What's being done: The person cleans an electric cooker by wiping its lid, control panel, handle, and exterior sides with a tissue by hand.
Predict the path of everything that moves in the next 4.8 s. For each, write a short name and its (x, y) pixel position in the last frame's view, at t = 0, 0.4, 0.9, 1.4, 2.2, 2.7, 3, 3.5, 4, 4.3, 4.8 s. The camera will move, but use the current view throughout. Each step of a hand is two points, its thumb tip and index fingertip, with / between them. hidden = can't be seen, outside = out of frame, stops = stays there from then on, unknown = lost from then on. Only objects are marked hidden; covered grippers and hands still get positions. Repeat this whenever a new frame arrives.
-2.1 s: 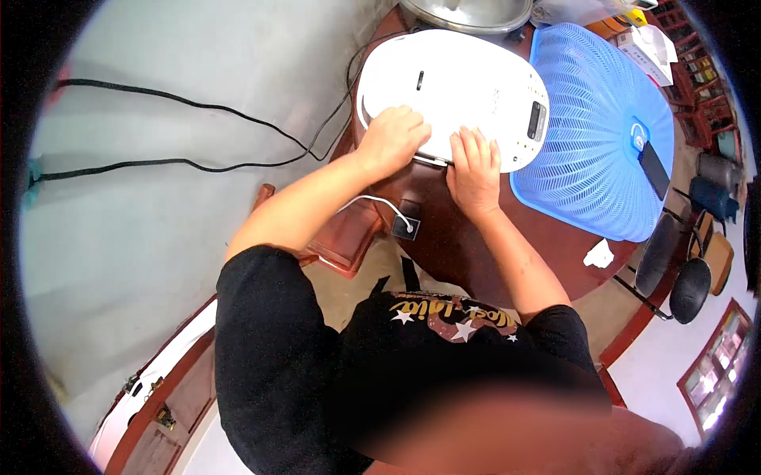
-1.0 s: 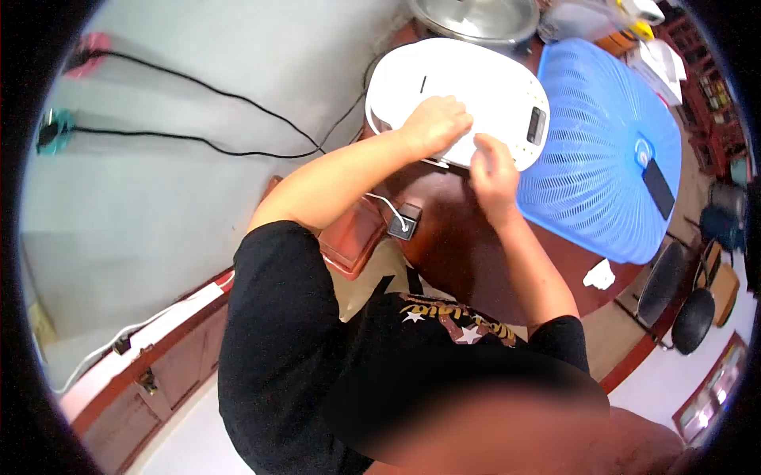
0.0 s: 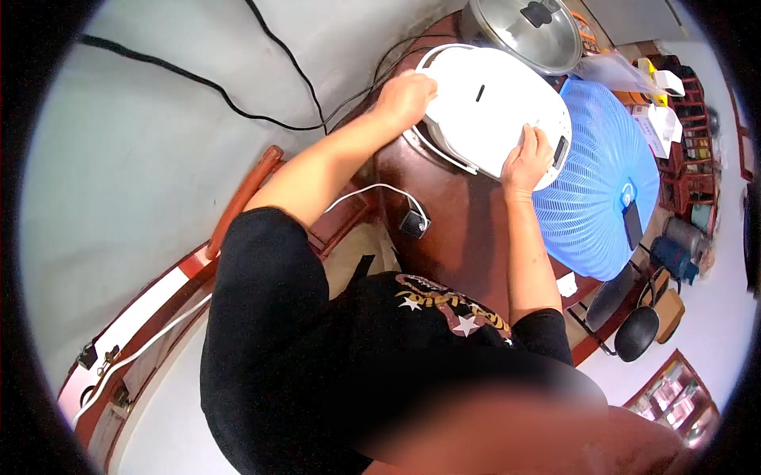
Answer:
crumpled white tissue: (426, 75) (422, 61) (469, 30) (498, 58) (424, 64) (466, 85) (542, 131) (518, 52) (542, 70) (548, 72) (527, 40)
left hand: (435, 94)/(430, 93) (429, 83)/(422, 80) (468, 29)/(463, 26) (488, 57)/(493, 54) (428, 67)/(419, 65) (466, 98)/(453, 99) (536, 144)/(532, 134) (517, 68)/(514, 55) (535, 71)/(532, 66) (536, 74)/(535, 68) (523, 47)/(518, 43)
right hand: (521, 145)/(527, 125) (521, 149)/(526, 128) (517, 161)/(526, 139) (517, 159)/(525, 136) (518, 157)/(525, 133) (525, 151)/(533, 132) (565, 121)/(560, 110) (540, 114)/(534, 112) stops

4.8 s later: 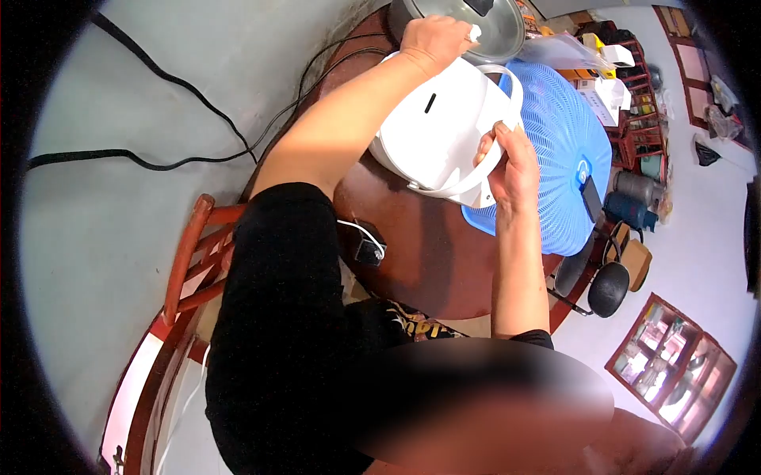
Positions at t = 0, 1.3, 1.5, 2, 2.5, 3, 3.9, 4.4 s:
white electric rice cooker with handle: (445, 131) (446, 128) (452, 130) (451, 129) (429, 122) (447, 122) (441, 127) (439, 122)
crumpled white tissue: (473, 33) (520, 95) (516, 96) (505, 95) (463, 170) (443, 196) (456, 191) (464, 189)
left hand: (469, 42)/(463, 38) (511, 78)/(518, 82) (517, 96)/(517, 91) (512, 105)/(504, 93) (468, 179)/(457, 159) (450, 208)/(443, 192) (525, 108)/(517, 97) (462, 198)/(464, 194)
right hand: (501, 125)/(491, 125) (506, 129)/(490, 138) (505, 127)/(486, 141) (512, 68)/(509, 88) (497, 62)/(489, 69) (508, 61)/(505, 72) (501, 68)/(495, 66) (506, 62)/(498, 67)

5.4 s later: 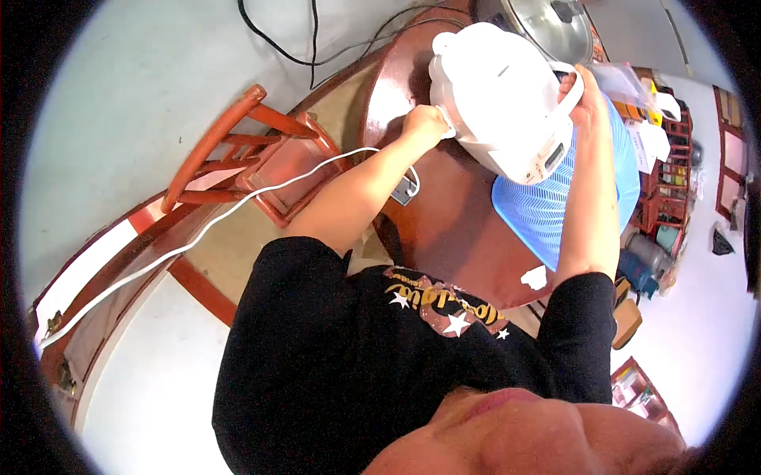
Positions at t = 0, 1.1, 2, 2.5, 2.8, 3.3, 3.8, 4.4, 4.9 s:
crumpled white tissue: (446, 123) (504, 29) (504, 28) (453, 34) (426, 50) (447, 42) (458, 17) (432, 49) (442, 86)
left hand: (444, 130)/(439, 129) (497, 24)/(498, 24) (498, 27)/(499, 24) (451, 34)/(454, 34) (423, 45)/(429, 44) (449, 36)/(451, 34) (458, 9)/(456, 15) (429, 48)/(434, 46) (432, 86)/(433, 82)
right hand: (574, 65)/(570, 72) (517, 90)/(529, 73) (516, 91)/(527, 71) stops

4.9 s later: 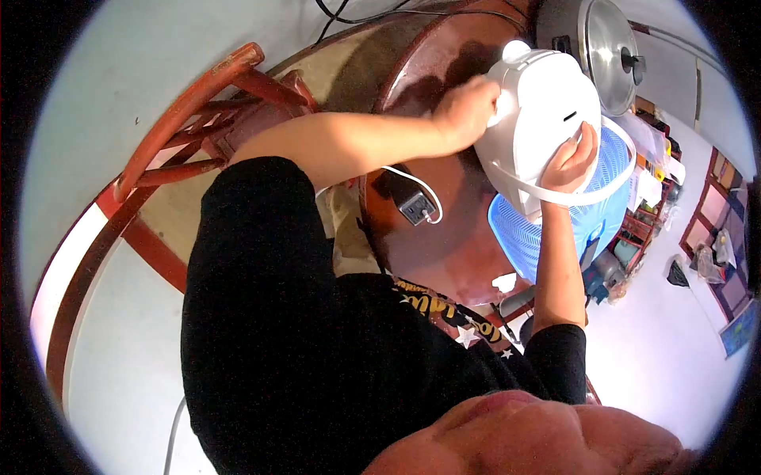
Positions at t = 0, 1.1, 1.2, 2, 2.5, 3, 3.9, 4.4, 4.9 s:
crumpled white tissue: (501, 107) (521, 72) (526, 61) (576, 61) (531, 68) (532, 96) (584, 68) (539, 59) (511, 94)
left hand: (490, 103)/(491, 98) (516, 75)/(514, 68) (522, 65)/(519, 59) (573, 55)/(565, 52) (531, 72)/(530, 67) (529, 93)/(532, 89) (582, 67)/(572, 59) (532, 68)/(532, 63) (505, 110)/(499, 106)

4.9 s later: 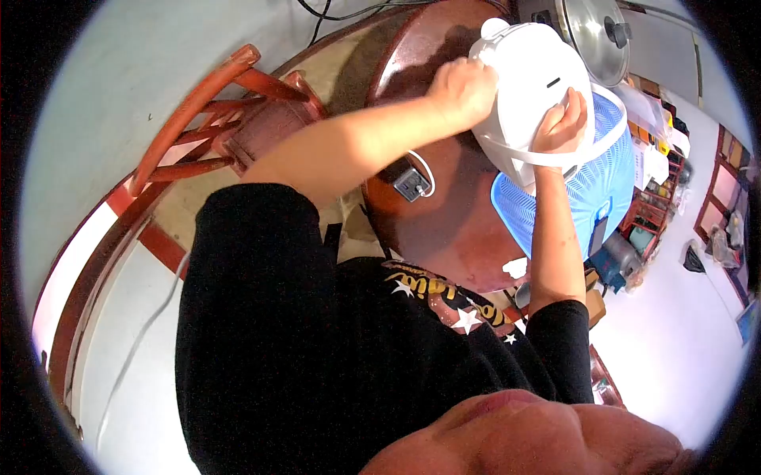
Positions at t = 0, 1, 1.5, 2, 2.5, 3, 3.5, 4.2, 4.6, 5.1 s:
crumpled white tissue: (490, 65) (460, 63) (473, 130) (466, 123) (474, 126) (459, 75) (490, 166) (477, 137) (499, 161) (487, 158)
left hand: (485, 80)/(480, 78) (454, 66)/(449, 69) (470, 122)/(469, 125) (462, 116)/(468, 128) (472, 122)/(473, 124) (450, 81)/(452, 79) (489, 167)/(489, 160) (475, 146)/(481, 139) (502, 171)/(506, 171) (489, 161)/(496, 156)

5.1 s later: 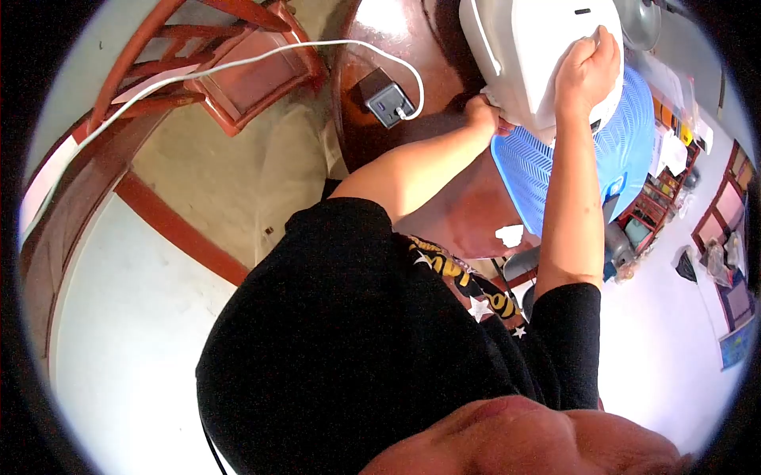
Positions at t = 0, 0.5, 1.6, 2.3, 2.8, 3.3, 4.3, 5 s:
white electric rice cooker with handle: (541, 52) (541, 52) (541, 52) (543, 72) (533, 92) (558, 78) (541, 103) (530, 122)
crumpled white tissue: (492, 100) (460, 41) outside outside outside outside (542, 2) (529, 14)
left hand: (495, 104)/(504, 100) (459, 43)/(469, 37) outside outside outside outside outside/(542, 1) (529, 11)/(533, 19)
right hand: (587, 38)/(600, 28) (590, 45)/(605, 36) (582, 74)/(604, 63) (646, 124)/(638, 126) (637, 142)/(633, 153) (653, 146)/(648, 153) (579, 201)/(572, 176) (519, 179)/(516, 180)

